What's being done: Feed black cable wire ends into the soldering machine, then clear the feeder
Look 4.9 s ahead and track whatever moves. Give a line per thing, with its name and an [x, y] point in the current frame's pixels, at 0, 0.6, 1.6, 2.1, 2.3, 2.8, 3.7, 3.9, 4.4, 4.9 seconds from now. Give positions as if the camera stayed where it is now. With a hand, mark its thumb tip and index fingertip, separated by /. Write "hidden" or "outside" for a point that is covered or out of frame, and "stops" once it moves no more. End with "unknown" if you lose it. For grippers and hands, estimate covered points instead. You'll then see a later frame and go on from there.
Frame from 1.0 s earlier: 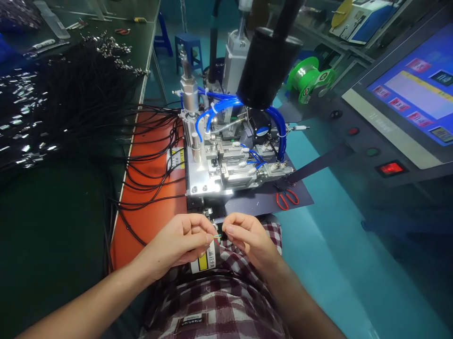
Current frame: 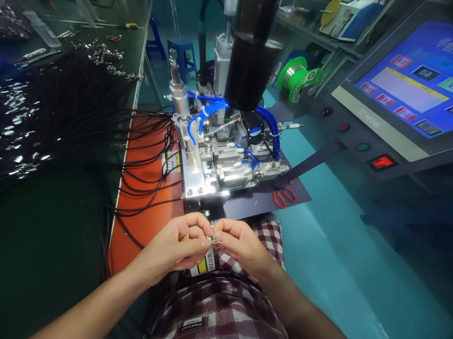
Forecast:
black cable with stripped wire ends: [212, 240] [211, 229] [208, 227] [206, 213] stops
left hand: [213, 238]/[211, 237] [215, 230]/[207, 237] [206, 227]/[209, 231] [192, 222]/[206, 217] [190, 223]/[206, 217] [191, 223]/[205, 217] [191, 223]/[206, 215] [191, 222]/[206, 214] [191, 222]/[205, 216] [190, 222]/[202, 220]
right hand: [214, 233]/[216, 241] [217, 222]/[216, 230] [210, 225]/[214, 233] [211, 209]/[216, 217] [210, 209]/[215, 217] [212, 211]/[215, 217] [214, 208]/[214, 212] [212, 209]/[213, 216] [214, 208]/[215, 214] [210, 209]/[213, 218]

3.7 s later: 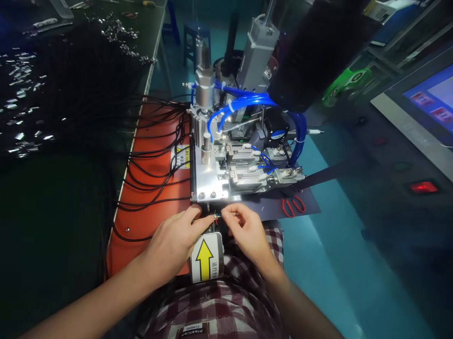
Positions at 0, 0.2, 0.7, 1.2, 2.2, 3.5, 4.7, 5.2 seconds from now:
black cable with stripped wire ends: [216, 217] [215, 218] [214, 217] [213, 220] [211, 221] [217, 224] [222, 221] [227, 226]
left hand: [197, 226]/[213, 218] [198, 225]/[213, 218] [198, 226]/[212, 220] [197, 225]/[208, 223] [198, 226]/[207, 226] [197, 225]/[207, 224] [199, 223]/[210, 225] [199, 233]/[212, 222]
right hand: [223, 212]/[222, 217] [221, 213]/[221, 220] [223, 212]/[223, 218] [219, 212]/[221, 222] [213, 212]/[215, 218] [220, 220]/[221, 229] [218, 210]/[221, 219] [220, 209]/[220, 221]

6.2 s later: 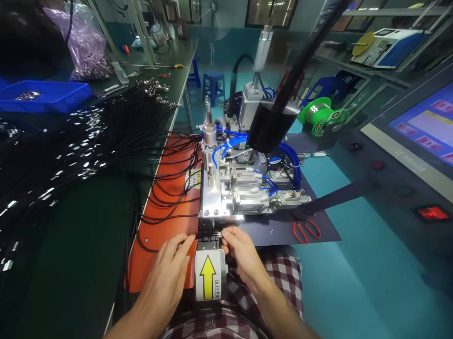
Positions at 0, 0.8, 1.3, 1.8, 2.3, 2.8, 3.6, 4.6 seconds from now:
black cable with stripped wire ends: [218, 234] [170, 218] stops
left hand: [187, 258]/[197, 238] [186, 248]/[189, 225] outside [143, 307]/[148, 317] [208, 248]/[213, 246] [220, 248]/[230, 242] [226, 249]/[223, 250] [221, 251]/[223, 252]
right hand: [222, 229]/[224, 238] [243, 232]/[242, 241] [249, 241]/[251, 256] [242, 248]/[244, 262] [226, 245]/[225, 250] [235, 244]/[233, 254] [219, 254]/[221, 261] [226, 245]/[227, 249]

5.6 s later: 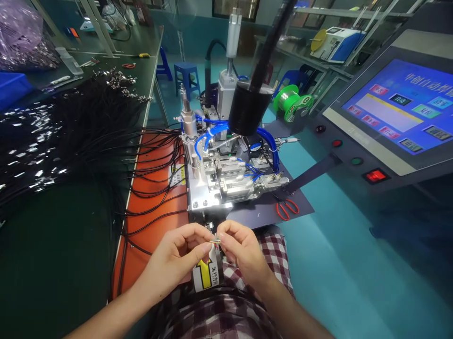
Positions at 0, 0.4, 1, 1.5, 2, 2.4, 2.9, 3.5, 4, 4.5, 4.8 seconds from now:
black cable with stripped wire ends: [214, 240] [216, 245] [212, 238] [211, 237] [211, 236] [212, 234] [212, 224] stops
left hand: [215, 243]/[216, 244] [219, 244]/[215, 250] [216, 239]/[212, 247] [214, 238]/[210, 245] [215, 237]/[212, 246] [208, 236]/[210, 238] [195, 235]/[211, 227] stops
right hand: [217, 234]/[219, 242] [218, 237]/[220, 243] [216, 237]/[216, 244] [216, 235]/[216, 239] [214, 235]/[214, 239] [218, 229]/[217, 236] [215, 221]/[218, 229] stops

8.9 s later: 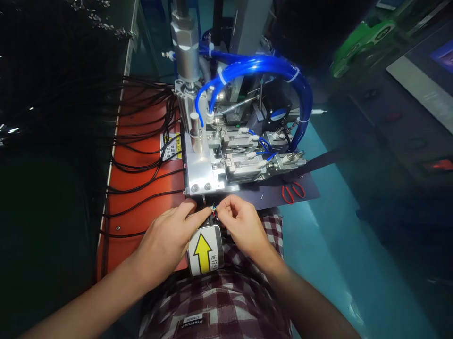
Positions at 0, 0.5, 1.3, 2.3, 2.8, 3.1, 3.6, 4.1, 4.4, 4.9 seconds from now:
right hand: [220, 210]/[221, 217] [218, 206]/[218, 214] [222, 209]/[223, 216] [218, 207]/[218, 211] [219, 208]/[218, 213] [220, 205]/[220, 209] [220, 205]/[219, 210] [215, 203]/[215, 210] [217, 201]/[217, 210] [215, 214]/[215, 221]

